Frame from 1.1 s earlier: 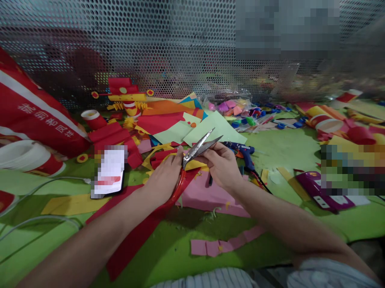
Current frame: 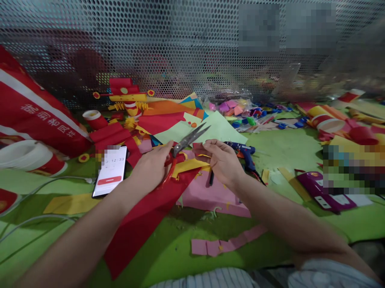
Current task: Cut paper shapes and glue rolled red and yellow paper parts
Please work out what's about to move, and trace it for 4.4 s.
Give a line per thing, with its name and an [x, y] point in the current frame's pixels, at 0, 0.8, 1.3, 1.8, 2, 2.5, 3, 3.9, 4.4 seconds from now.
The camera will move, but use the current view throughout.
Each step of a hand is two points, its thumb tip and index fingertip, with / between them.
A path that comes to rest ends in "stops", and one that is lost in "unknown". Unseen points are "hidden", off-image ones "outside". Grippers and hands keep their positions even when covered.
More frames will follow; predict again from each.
red-handled scissors: [176, 150] [149, 146] [148, 145] [150, 153] stops
small pale green paper circle: [203, 146] [197, 148] [192, 157] [189, 170] [186, 179] [185, 186] [184, 189] stops
left hand: [165, 162]/[172, 143] [147, 154]/[147, 146] [149, 157]/[147, 149] [164, 159]/[167, 155] [179, 179]/[184, 172] [182, 188]/[185, 188] [182, 186]/[182, 188] [183, 187]/[184, 187] [186, 188]/[184, 188]
right hand: [204, 145]/[206, 147] [198, 145]/[200, 147] [192, 157]/[193, 158] [190, 171]/[191, 172] [186, 180]/[188, 181] [184, 189]/[185, 190] [185, 193]/[183, 188] [185, 191]/[182, 190] [186, 190]/[182, 191]

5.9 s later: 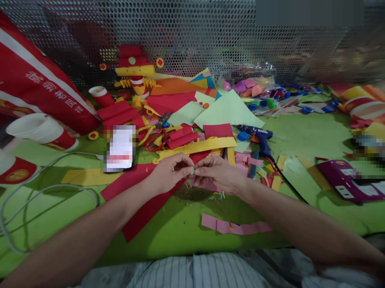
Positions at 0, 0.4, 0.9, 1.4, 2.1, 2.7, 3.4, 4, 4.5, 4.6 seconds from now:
small pale green paper circle: [193, 171] [193, 171] hidden hidden hidden hidden [194, 167] [192, 168] [196, 161] [196, 161]
left hand: [193, 170]/[192, 170] [192, 168]/[191, 170] [194, 171]/[195, 165] [192, 170]/[194, 165] [192, 169]/[194, 165] [192, 169]/[194, 166] [192, 167]/[194, 168] [192, 165]/[190, 172] [176, 167]/[181, 174] [182, 162]/[183, 173]
right hand: [193, 173]/[191, 174] [193, 173]/[191, 174] [194, 167]/[194, 167] [194, 168]/[192, 165] [195, 168]/[193, 167] [194, 168]/[192, 167] [192, 169]/[194, 168] [193, 168]/[193, 170] [195, 161]/[198, 164] [195, 161]/[198, 164]

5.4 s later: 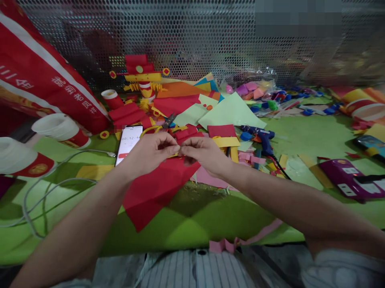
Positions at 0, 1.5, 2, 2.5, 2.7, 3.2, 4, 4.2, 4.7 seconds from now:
small pale green paper circle: [180, 149] [153, 141] [153, 140] [163, 149] [181, 160] [205, 158] [205, 150] stops
long yellow paper strip: [220, 142] [187, 141] [195, 135] [200, 136] [211, 134] stops
left hand: [179, 150]/[176, 152] [153, 142]/[151, 144] [154, 141]/[151, 144] [167, 150]/[162, 153] [183, 159]/[179, 163] [205, 156]/[203, 159] [205, 150]/[201, 152] [204, 150]/[202, 150] [205, 151]/[203, 154]
right hand: [179, 151]/[181, 153] [192, 139]/[190, 142] [198, 135]/[195, 139] [205, 138]/[201, 138] [216, 152]/[215, 155] [213, 154]/[215, 156] [206, 149]/[207, 143] [206, 150]/[207, 143] [206, 148]/[211, 143]

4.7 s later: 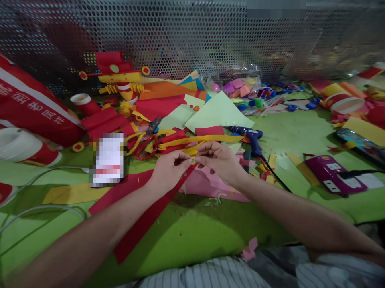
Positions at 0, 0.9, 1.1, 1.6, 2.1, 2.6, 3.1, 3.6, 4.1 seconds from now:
right hand: [193, 160]/[198, 152] [191, 161]/[195, 163] [191, 161]/[195, 164] [192, 161]/[194, 166] [191, 162]/[195, 164] [191, 163]/[193, 160] [192, 163]/[195, 156] [198, 159]/[197, 154] [199, 160]/[194, 165]

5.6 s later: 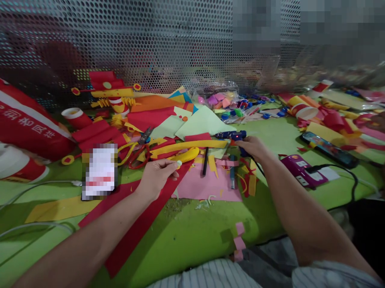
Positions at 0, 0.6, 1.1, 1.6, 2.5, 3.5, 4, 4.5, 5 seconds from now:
small pale green paper circle: [179, 163] [176, 159] [170, 154] [171, 155] [171, 155] [172, 155] [173, 156] [176, 159] [181, 163]
blue hot glue gun: [238, 137] [255, 111] [213, 152] [212, 158] [212, 159] [211, 158] [244, 118] [234, 136] [233, 137]
left hand: [180, 164]/[180, 167] [177, 161]/[176, 163] [170, 156]/[170, 157] [170, 157]/[172, 157] [170, 158]/[172, 159] [170, 158]/[172, 158] [173, 159]/[175, 159] [175, 160]/[177, 162] [180, 166]/[181, 169]
right hand: [232, 144]/[237, 148] [234, 132]/[236, 129] [206, 167]/[208, 170] [206, 170]/[208, 174] [205, 171]/[212, 178] [204, 169]/[212, 176] [236, 122]/[234, 131] [230, 129]/[243, 136] [183, 166]/[185, 167]

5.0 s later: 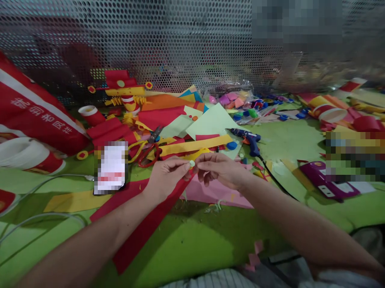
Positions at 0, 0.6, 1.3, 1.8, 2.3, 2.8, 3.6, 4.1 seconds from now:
small pale green paper circle: [192, 163] [194, 165] [200, 159] [198, 162] [194, 168] [193, 169] hidden hidden
left hand: [191, 166]/[192, 169] [192, 168]/[195, 174] [193, 171]/[196, 168] [195, 171]/[195, 155] [196, 176]/[198, 166] [196, 177]/[199, 165] [194, 177]/[197, 163] [193, 173]/[196, 164]
right hand: [195, 167]/[195, 168] [195, 168]/[198, 168] [201, 164]/[203, 165] [199, 166]/[200, 166] [200, 172]/[195, 172] [200, 172]/[195, 171] [200, 172]/[196, 173] [199, 173]/[195, 174]

